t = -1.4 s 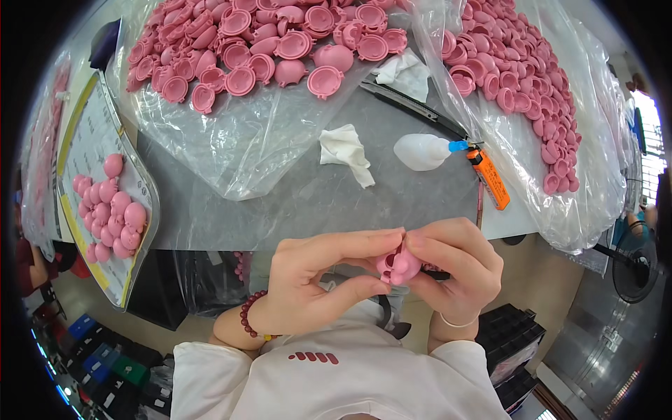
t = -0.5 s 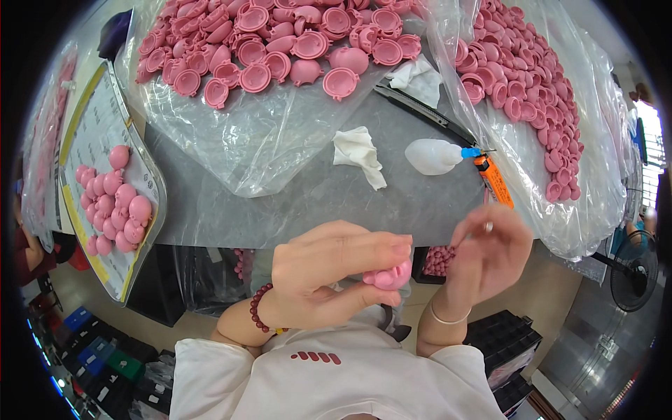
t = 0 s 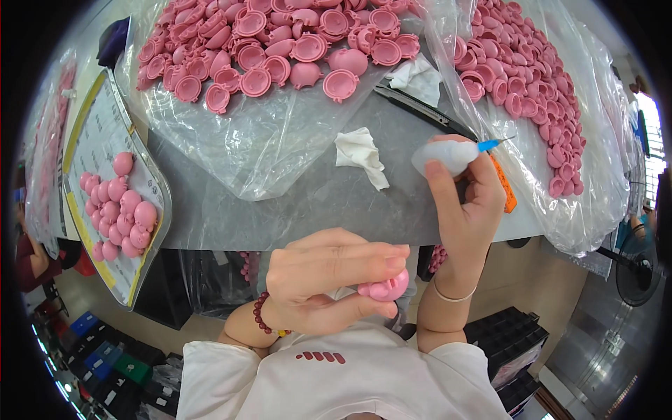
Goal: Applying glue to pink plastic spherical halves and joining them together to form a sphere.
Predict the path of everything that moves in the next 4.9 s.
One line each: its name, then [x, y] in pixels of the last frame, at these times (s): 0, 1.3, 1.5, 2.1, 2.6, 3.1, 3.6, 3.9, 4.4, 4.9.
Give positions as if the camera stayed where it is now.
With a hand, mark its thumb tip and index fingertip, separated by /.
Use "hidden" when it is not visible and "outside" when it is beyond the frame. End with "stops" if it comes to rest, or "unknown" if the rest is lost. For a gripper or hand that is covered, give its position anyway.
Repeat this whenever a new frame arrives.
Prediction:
glue bottle with blue nozzle: [449, 156] [452, 160] [452, 150] [452, 150] [452, 150] [452, 150] [488, 239] [459, 261] [488, 303] [474, 318]
crumpled white tissue: [360, 154] [360, 154] [360, 154] [367, 276] [365, 216] [355, 176] stops
pink plastic sphere: [385, 285] [368, 284] [354, 281] [336, 276] [322, 269] [111, 192] [115, 185] stops
pink rimmed half shell: [217, 99] [217, 99] [217, 99] [217, 99] [217, 99] [217, 99] [323, 210] [379, 233] [376, 253] [380, 256]
left hand: [392, 316]/[393, 264] [384, 321]/[374, 267] [376, 313]/[355, 261] [358, 311]/[338, 250] [344, 305]/[319, 245] [115, 195]/[106, 180] [322, 232]/[307, 194] [378, 268]/[383, 241] [361, 279]/[374, 216] [365, 286]/[375, 224]
right hand: [426, 170]/[441, 153] [439, 170]/[452, 155] [456, 167]/[481, 154] [359, 294]/[350, 281] [374, 225]/[378, 218] [457, 164]/[482, 148] [488, 258]/[462, 211] [454, 288]/[425, 237] [498, 354]/[500, 256] [467, 385]/[456, 278]

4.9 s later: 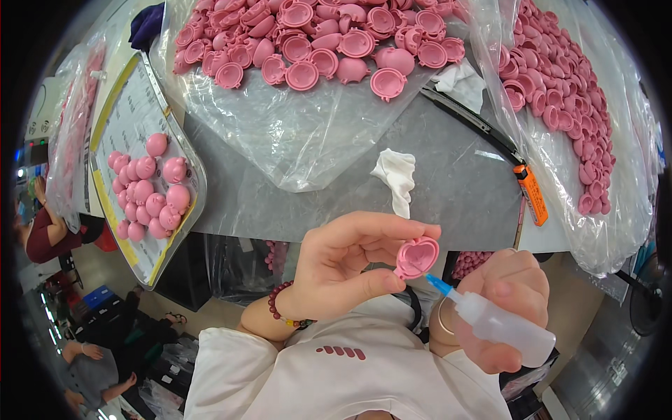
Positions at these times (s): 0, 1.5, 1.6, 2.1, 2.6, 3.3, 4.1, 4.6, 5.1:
glue bottle with blue nozzle: [502, 327] [467, 156] [467, 156] [467, 156] [467, 156] [467, 156] [467, 156] [516, 187] [534, 233]
pink rimmed half shell: [417, 257] [393, 261] [392, 255] [414, 259] [410, 257] [431, 271] [415, 270] [399, 267] [132, 199]
pink half shell with ears: hidden hidden [597, 204] [469, 219] [469, 206] [442, 272] [414, 276] [398, 263] [132, 202]
left hand: [398, 286]/[414, 225] [382, 289]/[362, 234] [382, 283]/[363, 231] [394, 290]/[385, 228] [385, 290]/[391, 223] [420, 289]/[431, 246] [420, 308]/[428, 241] [352, 266]/[418, 246] [146, 179]/[132, 164]
right hand: [484, 393]/[489, 286] [552, 196]/[585, 190] [590, 209]/[605, 206] [474, 230]/[486, 218] [490, 217]/[496, 202] [427, 286]/[456, 250] [488, 242]/[517, 232] [482, 186]/[503, 159] [525, 234]/[531, 197]

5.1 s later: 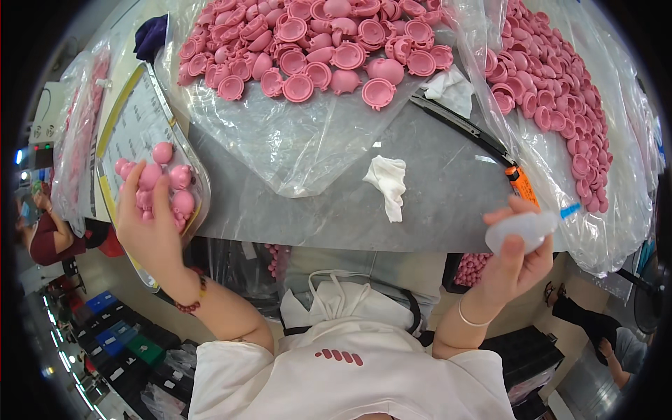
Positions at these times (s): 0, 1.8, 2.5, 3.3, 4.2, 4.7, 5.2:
glue bottle with blue nozzle: [523, 230] [502, 319] [503, 311] [481, 165] [449, 154] stops
pink rimmed half shell: [145, 199] [170, 186] stops
pink half shell with ears: [145, 202] [170, 186] stops
pink rimmed half shell: [298, 87] [424, 257] [419, 264] [411, 246] [390, 231] [407, 246] [384, 228]
pink half shell with ears: hidden hidden hidden hidden [489, 208] [459, 202] [426, 205]
left hand: [157, 182]/[143, 168] [412, 286]/[415, 230] [409, 298]/[414, 240] [379, 262]/[411, 208] [380, 266]/[374, 209] [394, 277]/[406, 218] [372, 263]/[370, 193]
right hand: [514, 232]/[521, 197] [485, 385]/[485, 287] [499, 372]/[494, 273] [479, 180]/[505, 152] [512, 215]/[505, 196] [471, 224]/[473, 204] [435, 218]/[445, 199]

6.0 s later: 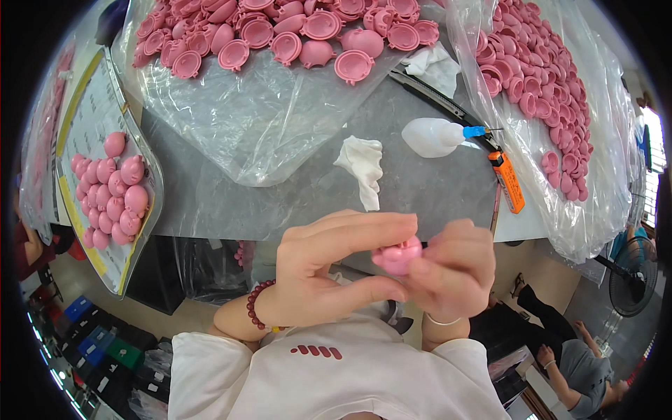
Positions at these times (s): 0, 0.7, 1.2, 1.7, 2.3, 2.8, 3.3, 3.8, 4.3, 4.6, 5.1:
glue bottle with blue nozzle: [436, 136] [479, 177] [468, 185] [467, 185] [471, 273] [519, 287] [488, 334] [500, 325] [518, 316] [451, 148] [436, 145]
pink rimmed half shell: [393, 253] [327, 272] [298, 276] [120, 160] stops
pink half shell with ears: [402, 258] [325, 265] [298, 271] [120, 160] stops
pink rimmed half shell: [233, 55] [233, 55] [233, 55] [233, 55] [408, 251] [400, 257] [404, 265] [403, 270] [402, 265] [405, 259] [396, 256]
left hand: [395, 289]/[400, 228] [266, 330]/[350, 252] [296, 264]/[286, 215] [256, 108]/[245, 71] [395, 286]/[394, 242] [379, 289]/[397, 220] [392, 292]/[395, 233] [387, 302]/[392, 242] [381, 290]/[379, 229] [372, 275]/[392, 208] [372, 284]/[370, 233]
right hand: [395, 269]/[416, 265] [452, 183]/[470, 149] [454, 196]/[460, 164] [456, 194]/[457, 165] [462, 296]/[447, 242] [510, 345]/[526, 247] [483, 394]/[475, 291] [499, 382]/[495, 276] [521, 346]/[526, 258] [446, 169]/[475, 140] [567, 181]/[573, 178]

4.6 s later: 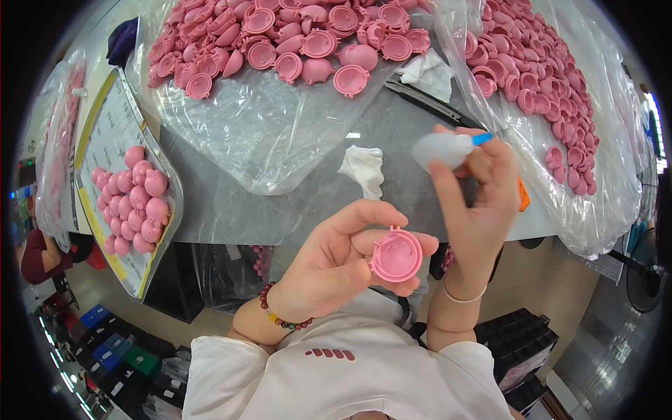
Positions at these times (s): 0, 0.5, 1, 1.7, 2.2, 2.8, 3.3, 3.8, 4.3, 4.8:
glue bottle with blue nozzle: [445, 150] [429, 148] [429, 148] [429, 148] [435, 148] [475, 195] [469, 199] [481, 207] [463, 275] [502, 249]
pink rimmed half shell: [397, 255] [400, 255] [411, 257] [391, 254] [380, 286] [335, 272] [108, 181] [119, 165] stops
pink half shell with ears: hidden [578, 184] [453, 271] [397, 259] [381, 279] [338, 267] [108, 183] [119, 165] stops
pink rimmed half shell: [198, 86] [198, 86] [198, 86] [198, 86] [198, 86] [198, 86] [198, 86] [231, 112] [397, 267] [388, 250]
left hand: [369, 272]/[390, 210] [374, 283]/[368, 234] [395, 285]/[403, 233] [409, 307]/[410, 226] [381, 329]/[398, 263] [358, 307]/[340, 239] [117, 183]/[100, 167] [235, 138]/[226, 118] [383, 289]/[373, 256] [383, 284]/[391, 213]
right hand: [443, 171]/[469, 140] [573, 174]/[579, 170] [444, 280]/[486, 264] [430, 277]/[443, 277] [433, 163]/[449, 127] [460, 194]/[465, 167] [447, 199]/[454, 173] [465, 215]/[468, 183] [450, 311]/[434, 258] [515, 280]/[508, 213]

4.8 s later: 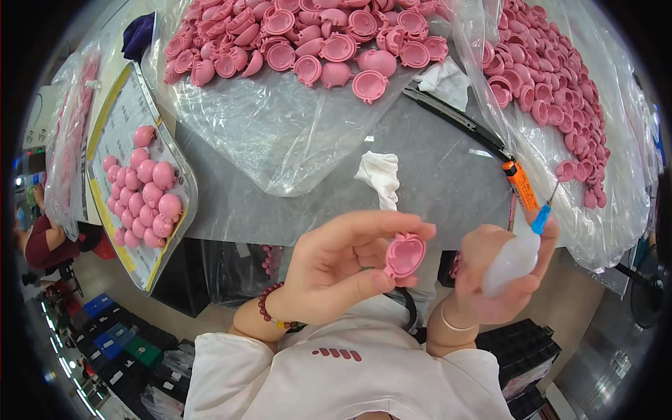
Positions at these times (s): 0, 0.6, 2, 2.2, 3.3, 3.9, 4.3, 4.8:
glue bottle with blue nozzle: [514, 259] [480, 334] [485, 312] [471, 327] [450, 158] stops
pink rimmed half shell: [404, 255] [403, 256] [383, 252] [383, 246] [360, 249] [405, 258] [412, 265] [399, 279]
pink half shell with ears: hidden hidden hidden hidden [509, 215] [476, 244] [424, 266] [401, 285]
left hand: [398, 288]/[409, 219] [392, 287]/[395, 222] [380, 289]/[372, 223] [371, 278]/[373, 218] [350, 287]/[345, 218] [394, 289]/[392, 228] [405, 292]/[414, 243] [404, 317]/[408, 254]
right hand: [525, 290]/[521, 224] [463, 401]/[466, 299] [484, 375]/[472, 272] [478, 383]/[468, 285] [519, 202]/[521, 184] [457, 251]/[479, 219] [412, 283]/[434, 255] [476, 242]/[498, 221]

